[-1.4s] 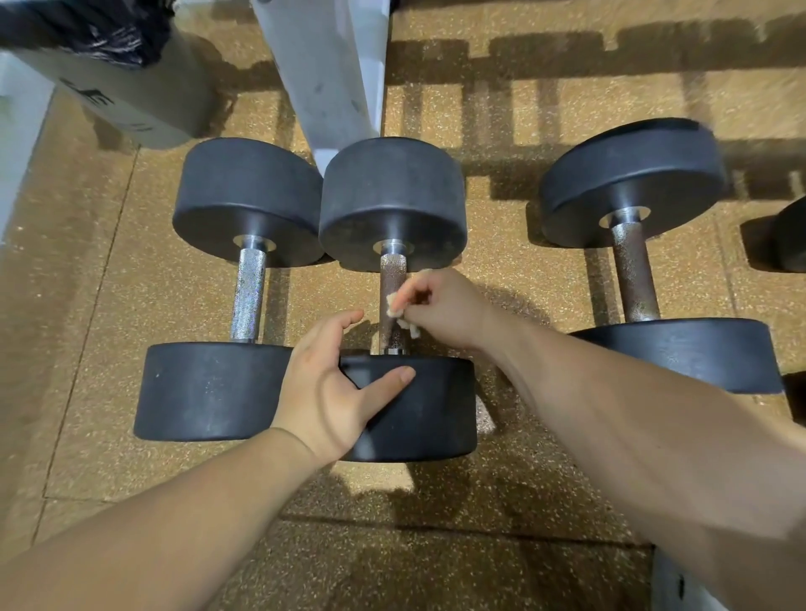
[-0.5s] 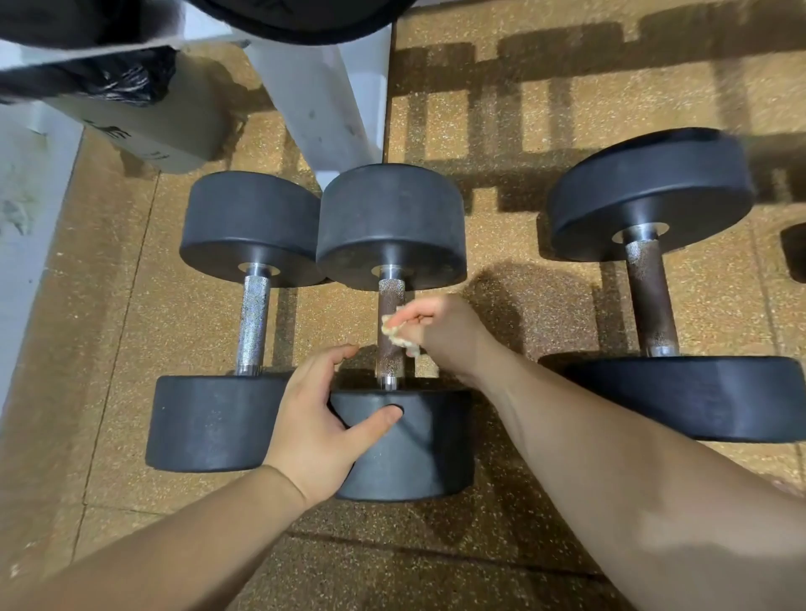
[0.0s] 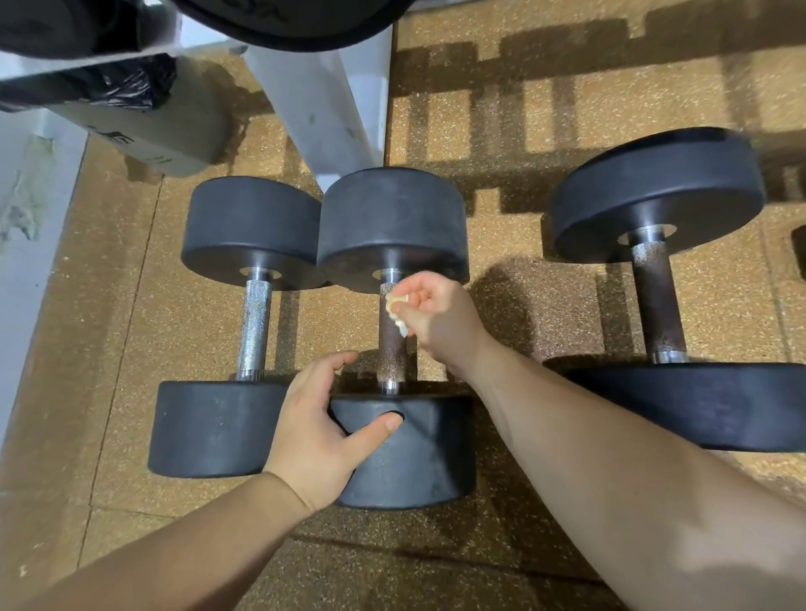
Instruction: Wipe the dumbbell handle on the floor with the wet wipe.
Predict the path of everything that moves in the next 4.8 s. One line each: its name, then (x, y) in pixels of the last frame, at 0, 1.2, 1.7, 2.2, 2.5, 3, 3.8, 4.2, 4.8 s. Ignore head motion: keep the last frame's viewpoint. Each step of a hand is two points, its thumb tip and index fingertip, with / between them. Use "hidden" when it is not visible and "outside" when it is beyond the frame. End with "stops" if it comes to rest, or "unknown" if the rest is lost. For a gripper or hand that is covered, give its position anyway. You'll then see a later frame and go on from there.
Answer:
small crumpled wet wipe: (397, 311) (406, 368) (394, 344) (404, 312) (411, 328) (414, 353) (255, 313) (244, 295) (229, 336)
black dumbbell with rusty handle: (393, 335) (392, 334) (394, 334) (416, 334) (430, 334) (434, 332) (424, 332) stops
left hand: (392, 415)/(363, 357) (390, 414)/(358, 354) (390, 416)/(360, 355) (418, 425)/(382, 355) (426, 436)/(382, 365) (420, 436)/(384, 364) (173, 353)/(189, 362) (174, 357)/(198, 361) (156, 357)/(194, 360)
right hand: (393, 307)/(394, 304) (399, 363)/(397, 362) (400, 336)/(391, 336) (407, 311)/(401, 308) (413, 327)/(411, 328) (417, 341)/(419, 350) (256, 302)/(249, 304) (245, 298)/(244, 286) (231, 352)/(232, 352)

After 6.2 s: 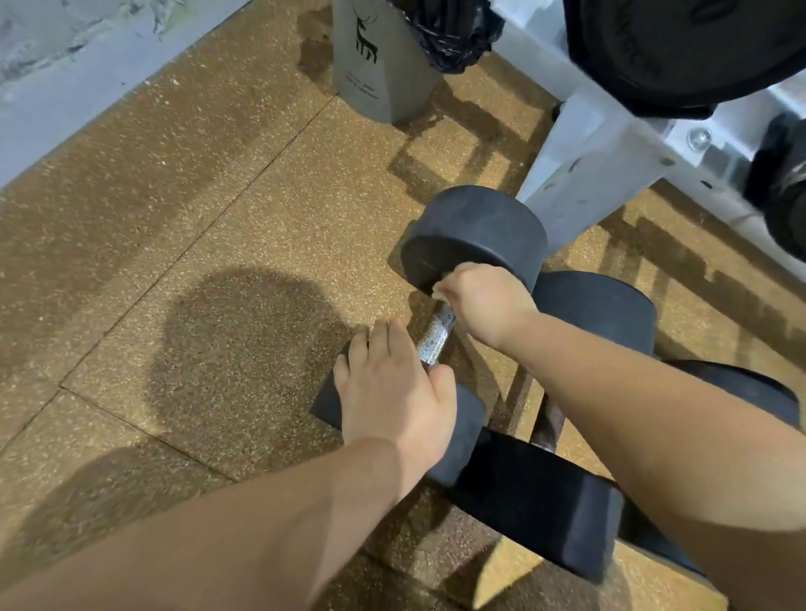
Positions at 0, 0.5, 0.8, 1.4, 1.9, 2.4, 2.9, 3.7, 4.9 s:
small crumpled wet wipe: (438, 295) (421, 313) (436, 295) (420, 297) (402, 303) (359, 293) (361, 281) (328, 279) (360, 301)
black dumbbell with shiny chrome handle: (438, 331) (431, 333) (439, 330) (423, 321) (417, 310) (379, 287) (370, 286) (349, 267) (387, 293)
left hand: (432, 362)/(394, 312) (427, 360)/(390, 313) (436, 359)/(396, 312) (450, 360)/(363, 291) (466, 370)/(359, 280) (387, 326)/(303, 260) (358, 317)/(292, 257) (332, 256)/(278, 247) (352, 296)/(314, 282)
right hand: (456, 296)/(431, 294) (439, 320)/(422, 322) (450, 295)/(428, 291) (433, 299)/(425, 303) (408, 312)/(407, 311) (368, 297)/(368, 299) (370, 277)/(370, 283) (348, 288)/(339, 285) (375, 309)/(368, 312)

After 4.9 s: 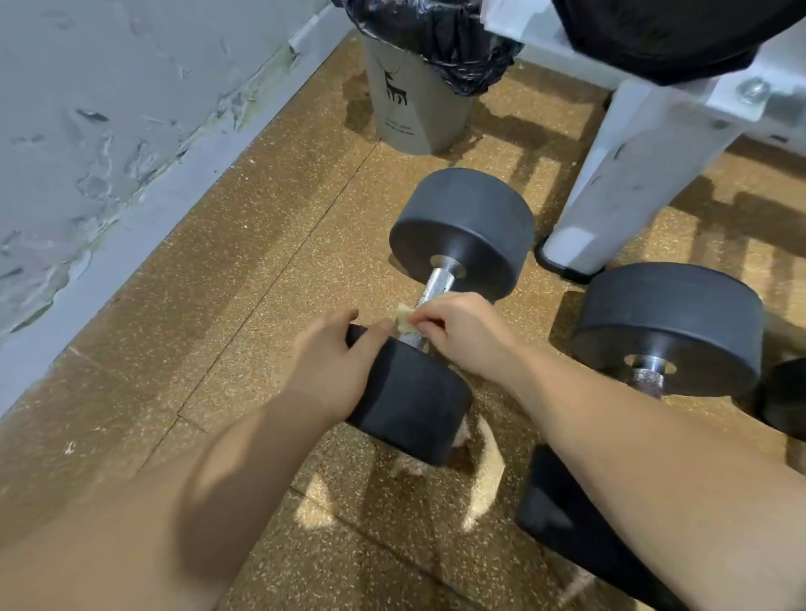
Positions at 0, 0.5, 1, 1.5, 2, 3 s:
small crumpled wet wipe: (405, 320) (440, 322) (464, 313) (473, 310) (468, 327) hidden
black dumbbell with shiny chrome handle: (426, 309) (455, 329) (482, 336) (482, 338) (489, 337) hidden
left hand: (387, 314)/(361, 307) (468, 383)/(403, 305) (496, 391)/(419, 320) (498, 390)/(419, 321) (489, 385)/(412, 322) unknown
right hand: (421, 326)/(415, 330) (461, 324)/(457, 329) (491, 312)/(475, 311) (488, 310)/(494, 320) (481, 333)/(484, 341) unknown

